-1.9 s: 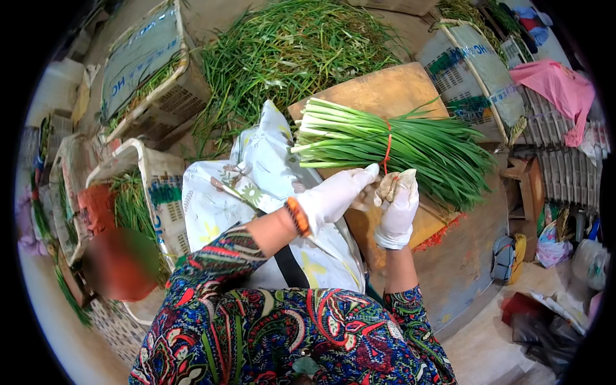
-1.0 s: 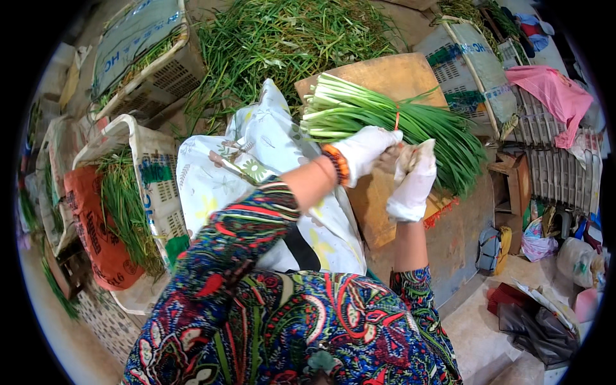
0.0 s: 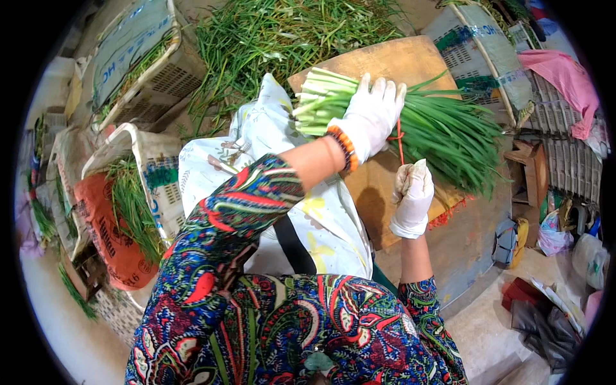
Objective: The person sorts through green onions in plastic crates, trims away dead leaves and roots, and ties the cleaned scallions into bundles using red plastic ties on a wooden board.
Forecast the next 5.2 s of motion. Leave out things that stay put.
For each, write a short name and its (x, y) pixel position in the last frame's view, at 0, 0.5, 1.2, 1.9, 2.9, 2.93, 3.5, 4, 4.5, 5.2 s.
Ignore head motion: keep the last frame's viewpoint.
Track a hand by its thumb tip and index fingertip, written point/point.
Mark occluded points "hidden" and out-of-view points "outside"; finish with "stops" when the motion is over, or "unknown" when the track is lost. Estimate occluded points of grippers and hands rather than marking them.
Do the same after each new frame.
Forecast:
bundle of trimmed scallions: (401, 117) (401, 124) (401, 124) (401, 124) (432, 139) (432, 139) (457, 150) (444, 147) (432, 147) (456, 136)
red plastic tie: (400, 140) (397, 132) (396, 129) (396, 129) hidden hidden (428, 147) (388, 169) (400, 173) (413, 164)
left hand: (385, 139)/(402, 86) (398, 148)/(412, 158) (402, 144)/(410, 157) (352, 89)/(353, 90) (236, 42)/(247, 37) (220, 42)/(228, 36) (416, 76)/(445, 43) (425, 141)/(447, 100) (441, 149)/(437, 92) (448, 149)/(468, 100)
right hand: (416, 165)/(404, 175) (410, 170)/(399, 160) (400, 162)/(386, 170) (431, 165)/(415, 173) (393, 108)/(401, 100) (391, 106)/(399, 98) (504, 216)/(489, 205) (359, 236)/(357, 238) (339, 242)/(339, 241) (500, 257)/(502, 237)

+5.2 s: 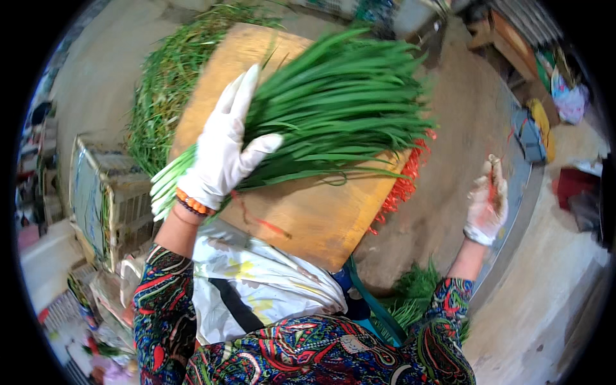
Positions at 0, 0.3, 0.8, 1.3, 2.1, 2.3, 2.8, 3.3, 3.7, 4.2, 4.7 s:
bundle of trimmed scallions: (289, 117) (212, 158) (236, 156) (242, 134) (260, 122) (266, 128) (250, 135) (257, 138) (292, 127) stops
red plastic tie: (243, 207) (192, 178) (237, 161) (241, 144) (241, 134) (249, 139) (220, 159) stops
red plastic tie: (492, 193) (259, 276) (161, 251) (179, 243) (265, 160) (270, 167) (269, 195) (248, 85) (268, 82) (271, 86) (264, 88)
left hand: (286, 144)/(257, 68) (294, 265)/(287, 184) (165, 252)/(187, 261) (175, 237)/(199, 239) (267, 213)/(287, 199) (275, 215)/(278, 209) (260, 204)/(261, 197) (240, 151)/(235, 153) (259, 113)/(253, 114) (254, 103)/(248, 109) (251, 105)/(246, 110)
right hand: (507, 191)/(498, 160) (297, 246)/(267, 198) (287, 155)/(233, 100) (292, 128)/(238, 78) (301, 122)/(255, 69) (298, 136)/(263, 81) (263, 61)/(287, 59) (264, 93)/(283, 80) (272, 89)/(275, 86) (274, 91)/(276, 91) (267, 97)/(268, 93)

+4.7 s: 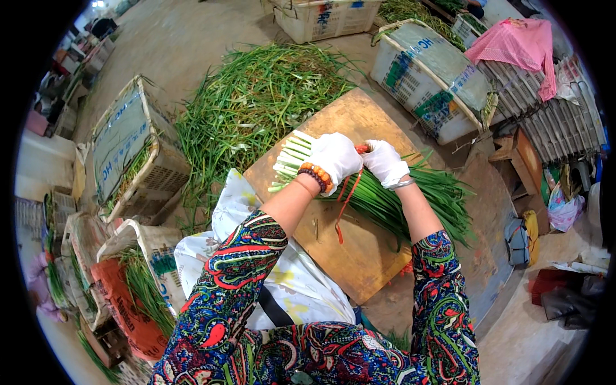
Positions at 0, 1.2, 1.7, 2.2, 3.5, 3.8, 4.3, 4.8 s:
bundle of trimmed scallions: (371, 188) (365, 193) (368, 206) (382, 216) (361, 189) (364, 183) (359, 180) (361, 190)
red plastic tie: (354, 185) (354, 185) (355, 201) hidden (351, 195) (351, 189) (350, 181) (351, 198)
red plastic tie: (361, 149) (360, 173) (359, 194) (356, 259) (356, 195) (347, 186) (343, 195) (346, 216)
left hand: (352, 157)/(342, 158) (355, 191)/(353, 181) (344, 247)/(350, 246) (370, 246)/(381, 191) (357, 239)/(337, 175) (343, 216)/(331, 151) (346, 199)/(329, 159) (344, 211)/(334, 160)
right hand: (358, 156)/(357, 153) (369, 161)/(369, 156) (354, 230)/(341, 231) (355, 245)/(352, 237) (371, 218)/(365, 218) (364, 152)/(355, 166) (362, 207)/(355, 219) (341, 239)/(345, 245)

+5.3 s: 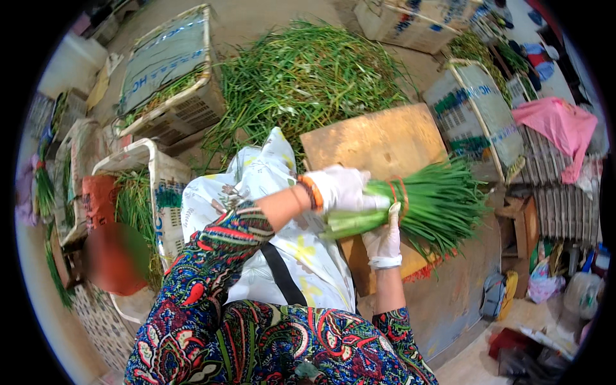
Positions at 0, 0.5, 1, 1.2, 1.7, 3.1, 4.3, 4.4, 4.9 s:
bundle of trimmed scallions: (406, 202) (267, 128) (81, 292) (101, 333) outside (286, 359) outside outside hidden
red plastic tie: (405, 198) (222, 215) (102, 316) (109, 332) outside (270, 371) (245, 380) hidden hidden
red plastic tie: (394, 194) (217, 235) (109, 319) (113, 330) outside (267, 369) (242, 379) hidden hidden
left hand: (383, 206)/(362, 179) (221, 182)/(247, 153) (88, 303)/(77, 275) (106, 325)/(93, 301) outside (280, 359)/(288, 353) (203, 351)/(194, 342) (157, 352)/(144, 341) (115, 191)/(122, 171)
right hand: (398, 205)/(377, 196) (288, 214)/(281, 192) (146, 249)/(143, 219) (159, 229)/(165, 223) (152, 172)/(156, 176) (200, 59)/(212, 62) (335, 84)/(338, 92) (363, 92)/(365, 102) (470, 219)/(463, 226)

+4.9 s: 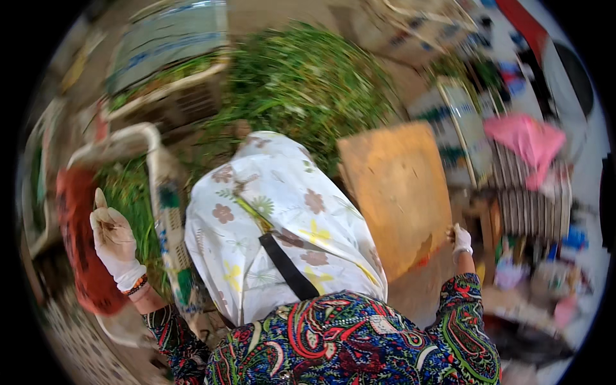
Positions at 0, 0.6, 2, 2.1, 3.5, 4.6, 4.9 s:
left hand: (96, 220)/(100, 191) (328, 116)/(313, 104) (427, 228)/(439, 207) (427, 228)/(438, 206) (428, 229)/(439, 209) (201, 131)/(195, 121) (165, 181)/(168, 160)
right hand: (456, 222)/(449, 228) (391, 288)/(387, 291) (328, 274)/(328, 275) (327, 274)/(327, 275) (338, 283)/(338, 282) (423, 193)/(419, 177) (411, 186)/(407, 165)

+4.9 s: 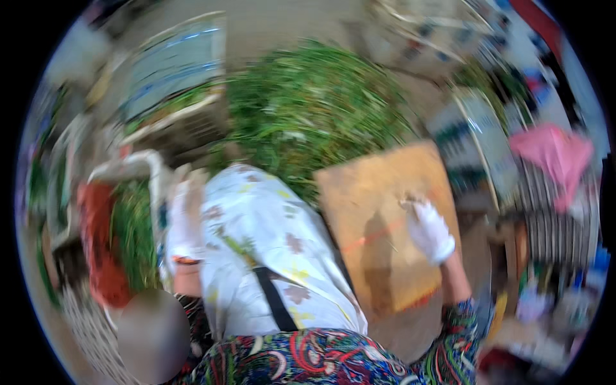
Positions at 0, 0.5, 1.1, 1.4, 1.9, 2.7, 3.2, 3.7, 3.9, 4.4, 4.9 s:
bunch of untrimmed scallions: hidden hidden hidden (136, 251) (141, 240) (135, 240) (141, 245) (142, 255) (131, 258) (122, 295) (126, 370)
left hand: (183, 186)/(189, 170) (116, 233)/(116, 200) (138, 272)/(138, 272) (141, 263)/(121, 261) (142, 253)/(129, 249) (131, 222)/(125, 236) (177, 263)/(155, 279) (166, 280)/(157, 275) (139, 294)/(143, 289) (129, 324)/(137, 313) outside/(125, 369)
right hand: (409, 217)/(406, 195) (151, 245)/(154, 235) (181, 210)/(171, 212) (183, 207)/(175, 212) (173, 211)/(169, 214) (177, 209)/(176, 210) (172, 211)/(172, 211) (172, 212)/(171, 214) (181, 210)/(177, 209) (156, 297)/(119, 283) (144, 380)/(115, 355)

